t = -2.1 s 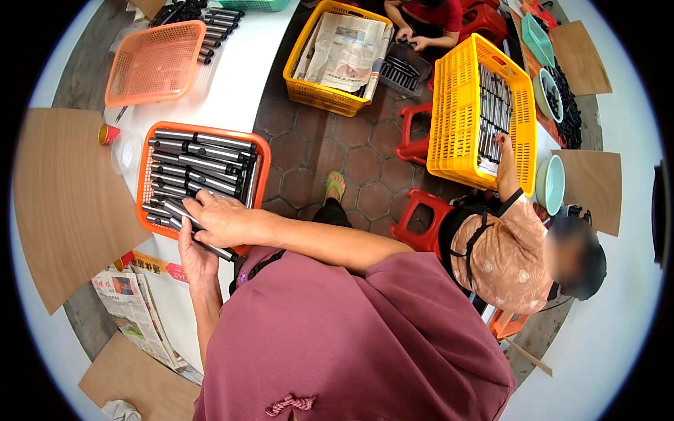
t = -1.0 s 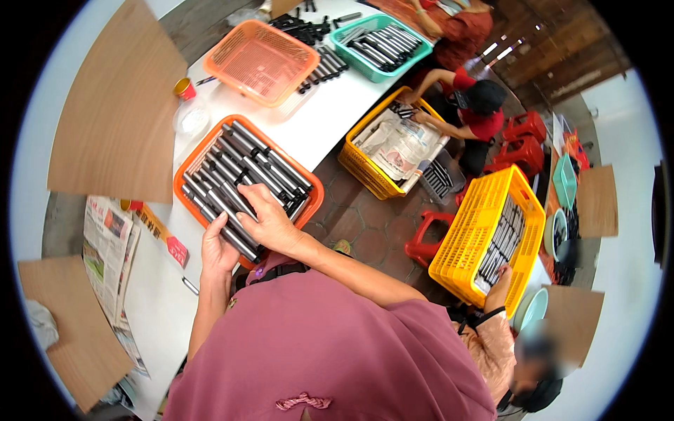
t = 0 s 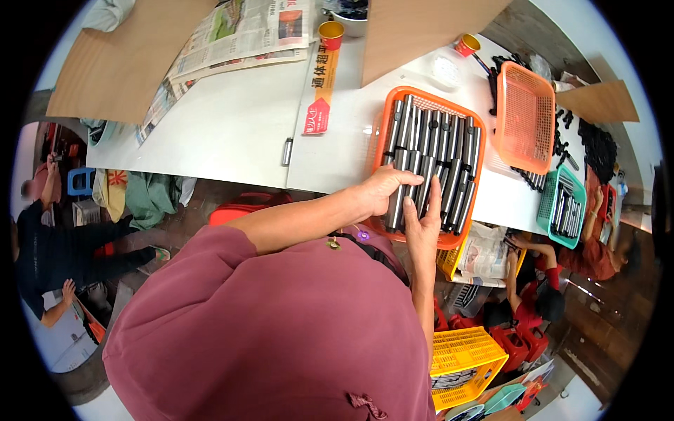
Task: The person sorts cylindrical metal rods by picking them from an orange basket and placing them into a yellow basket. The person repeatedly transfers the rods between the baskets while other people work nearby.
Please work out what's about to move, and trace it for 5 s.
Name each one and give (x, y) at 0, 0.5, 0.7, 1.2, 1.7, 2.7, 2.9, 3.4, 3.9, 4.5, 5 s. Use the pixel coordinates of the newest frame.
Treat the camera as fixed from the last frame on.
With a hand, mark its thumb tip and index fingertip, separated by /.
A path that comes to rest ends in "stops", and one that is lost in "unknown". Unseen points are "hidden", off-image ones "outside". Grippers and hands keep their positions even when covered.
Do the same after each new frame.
pair of metal rods with black caps: (419, 184) (413, 202) (411, 217) (408, 202) (455, 228) (421, 389) (410, 389) (417, 386) (408, 386) (409, 385) (403, 384)
metal rod with black caps: (398, 192) (387, 190) (382, 192) (369, 185) (388, 202) (400, 187) (403, 192) (399, 190) (398, 190) (404, 205) (403, 207)
left hand: (419, 178)/(419, 173) (414, 180)/(413, 173) (410, 190)/(413, 177) (394, 180)/(396, 172) (413, 191)/(418, 195) (430, 176)/(429, 172) (433, 179)/(430, 175) (427, 180)/(422, 172) (424, 181)/(419, 174) (430, 194)/(424, 188) (430, 196)/(424, 189)
right hand: (409, 199)/(433, 177) (410, 221)/(429, 193) (410, 235)/(423, 200) (425, 227)/(435, 196) (422, 213)/(444, 204) (425, 386)/(416, 386) (411, 388)/(400, 389) (417, 380)/(416, 387) (411, 377)/(402, 386) (401, 376)/(402, 381) (392, 386)/(396, 383)

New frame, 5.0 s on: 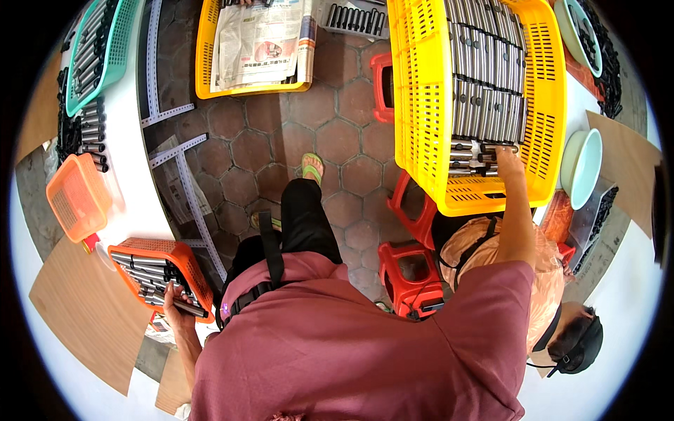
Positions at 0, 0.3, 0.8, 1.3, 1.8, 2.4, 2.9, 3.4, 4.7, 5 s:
metal rod with black caps: (185, 306) (187, 308) (190, 308) (185, 305) (182, 314) (185, 306) (186, 311) (185, 311) (194, 326) (185, 323)
left hand: (168, 286)/(170, 282) (170, 288)/(172, 284) (173, 288)/(175, 284) (169, 283)/(173, 281) (161, 292)/(172, 298) (167, 289)/(174, 292) (168, 295)/(179, 301) (168, 294)/(178, 301) (182, 315)/(193, 316) (170, 309)/(180, 312)
right hand: (504, 163)/(501, 152) (492, 159)/(496, 160) (484, 161)/(494, 157) (446, 161)/(447, 162) (459, 136)/(476, 139) (419, 125)/(441, 106) (400, 133)/(407, 115) (315, 157)/(311, 140) (321, 188)/(324, 180) (302, 209)/(309, 200)

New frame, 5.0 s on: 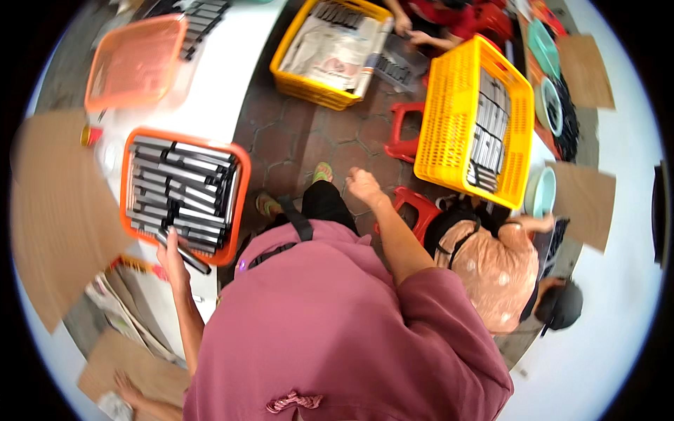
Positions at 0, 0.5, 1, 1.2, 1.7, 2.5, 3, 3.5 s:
metal rod with black caps: (184, 253) (201, 231) (234, 225) (243, 216) (199, 221) (200, 215) stops
newspaper sheet: (124, 310) (124, 310) (124, 310) (124, 310) (124, 310) (105, 303) (98, 317) (107, 347)
left hand: (170, 231)/(178, 241) (189, 202)/(196, 219) (220, 194)/(225, 212) (232, 188)/(235, 200) (187, 205)/(195, 219) (129, 280)/(124, 280) (86, 334)/(84, 336) (77, 379)/(73, 377)
right hand: (348, 180)/(352, 178) (386, 149)/(385, 145) (406, 124)/(406, 120) (392, 133)/(390, 129) (322, 98)/(318, 96) (214, 167)/(213, 165) (216, 169)/(213, 166) (206, 175)/(199, 173)

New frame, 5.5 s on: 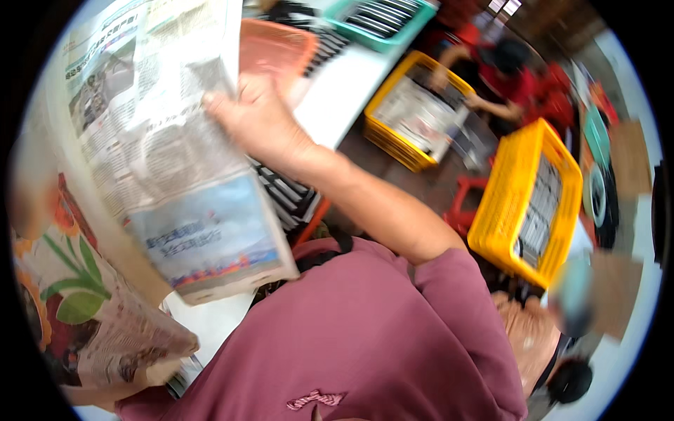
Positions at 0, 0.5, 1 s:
newspaper sheet: (132, 200) (566, 183) (551, 180)
right hand: (211, 100)/(200, 100) (578, 175)/(575, 168) (611, 198)/(613, 197)

